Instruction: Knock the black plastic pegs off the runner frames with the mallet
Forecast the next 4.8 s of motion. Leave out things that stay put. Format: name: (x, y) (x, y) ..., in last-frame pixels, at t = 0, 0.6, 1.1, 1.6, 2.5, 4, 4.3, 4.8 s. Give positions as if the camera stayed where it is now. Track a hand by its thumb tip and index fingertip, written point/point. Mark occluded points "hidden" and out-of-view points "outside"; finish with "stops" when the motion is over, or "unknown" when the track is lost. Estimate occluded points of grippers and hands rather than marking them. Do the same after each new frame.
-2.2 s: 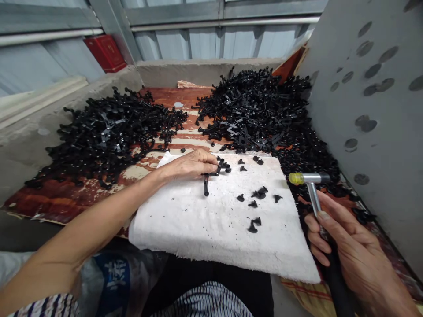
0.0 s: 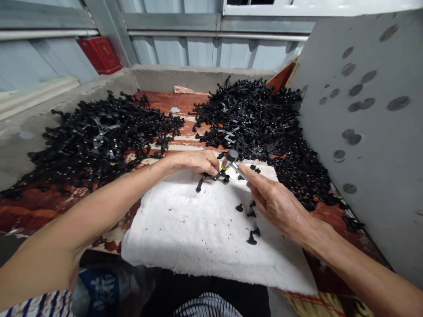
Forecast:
mallet with yellow tip and black handle: (264, 192) (260, 191) (284, 195) (282, 213) (302, 242) (304, 243) (299, 237) (290, 196)
black plastic runner frame with pegs: (210, 176) (210, 178) (208, 182) (217, 193) (223, 194) (226, 186) stops
left hand: (214, 179)/(212, 179) (213, 179)/(209, 181) (212, 182)/(206, 185) (222, 192)/(217, 197) (223, 187)/(225, 190) (232, 180)/(229, 185) (231, 178)/(228, 186) (230, 178)/(223, 183)
right hand: (255, 188)/(238, 165) (255, 187)/(238, 164) (272, 188)/(254, 166) (263, 189)/(254, 174) (289, 211)/(290, 210) (290, 212)/(294, 213) (284, 210)/(279, 201) (276, 190)/(265, 159)

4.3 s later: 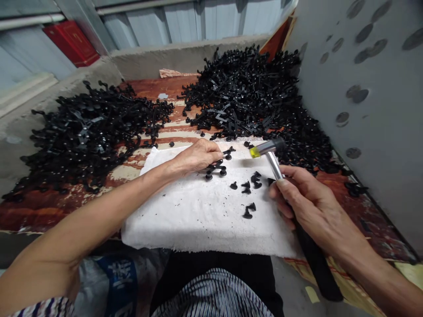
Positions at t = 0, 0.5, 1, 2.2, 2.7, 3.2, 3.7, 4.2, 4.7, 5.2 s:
mallet with yellow tip and black handle: (291, 204) (280, 164) (282, 178) (278, 176) (291, 189) (280, 181) (287, 186) (288, 187) (288, 186) (273, 173)
black plastic runner frame with pegs: (216, 166) (215, 167) (211, 169) (200, 178) (210, 171) (206, 171) (213, 169) stops
left hand: (221, 157)/(219, 164) (220, 157)/(213, 163) (216, 160)/(206, 164) (202, 169)/(200, 166) (214, 160)/(209, 167) (213, 164)/(207, 171) (221, 159)/(213, 166) (221, 158)/(213, 163) (220, 159)/(214, 165) (219, 158)/(210, 163)
right hand: (275, 179)/(271, 172) (265, 159)/(251, 128) (263, 161)/(247, 140) (265, 171)/(253, 151) (275, 174)/(266, 157) (275, 176)/(267, 156) (275, 174)/(266, 158) (274, 174)/(265, 158) (275, 174)/(265, 158) (263, 167)/(247, 144)

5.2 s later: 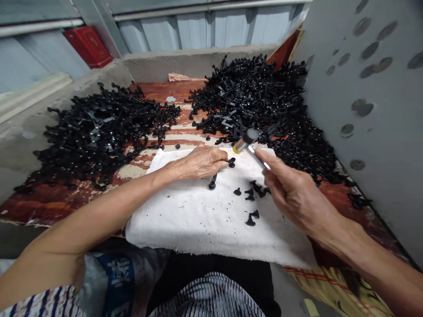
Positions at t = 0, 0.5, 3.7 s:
mallet with yellow tip and black handle: (278, 180) (282, 177) (318, 203)
black plastic runner frame with pegs: (217, 172) (216, 171) (179, 175)
left hand: (225, 163)/(216, 167) (224, 164)/(214, 168) (173, 166)/(177, 169)
right hand: (267, 174)/(253, 150) (271, 173)/(255, 147) (310, 229)/(292, 203)

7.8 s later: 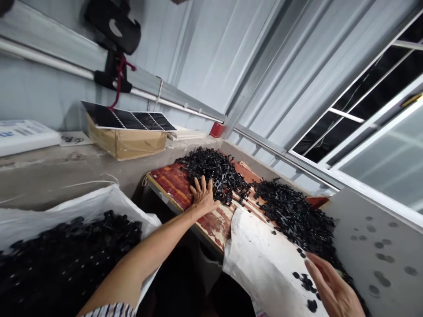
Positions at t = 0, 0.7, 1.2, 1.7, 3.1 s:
bunch of black plastic frames: (217, 174) (221, 174) (222, 176) (223, 176) (230, 174)
left hand: (216, 202)/(208, 180) (214, 201)/(202, 179) (221, 181)/(206, 160) (225, 188)/(207, 164) (236, 183)/(227, 162)
right hand: (302, 260)/(300, 260) (237, 160)/(237, 158) (228, 164)/(227, 163) unknown

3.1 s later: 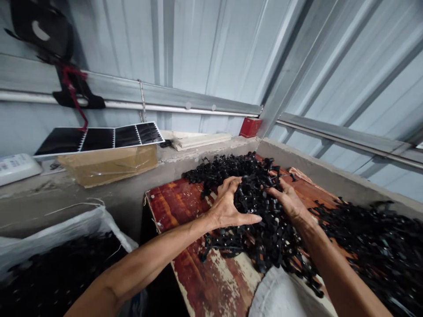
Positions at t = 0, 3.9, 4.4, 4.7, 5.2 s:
bunch of black plastic frames: (252, 203) hidden outside outside (41, 302)

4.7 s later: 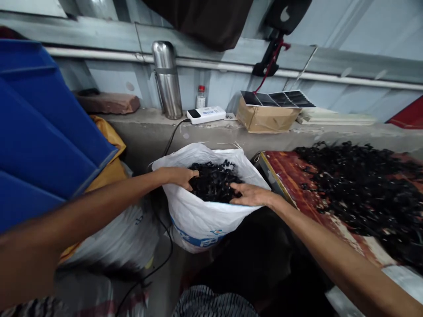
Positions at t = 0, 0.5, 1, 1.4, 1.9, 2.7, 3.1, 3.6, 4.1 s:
bunch of black plastic frames: (214, 182) (225, 178) (212, 186) (212, 186) (212, 186) hidden hidden hidden hidden
heap of loose black plastic frames: (364, 189) (364, 189) (364, 189) (364, 189) (364, 189) (369, 186) (366, 180) (360, 182) (362, 184)
left hand: (188, 192)/(196, 181) (212, 182)/(213, 174) (182, 171)/(183, 169) (215, 232)/(200, 245) (197, 207)/(205, 196) (355, 223)/(368, 178) (362, 202)/(359, 169) (359, 203)/(358, 170) (359, 209)/(357, 166)
right hand: (228, 201)/(225, 195) (233, 196)/(231, 189) (237, 171)/(231, 163) (253, 196)/(247, 197) (232, 216)/(234, 218) outside outside unknown

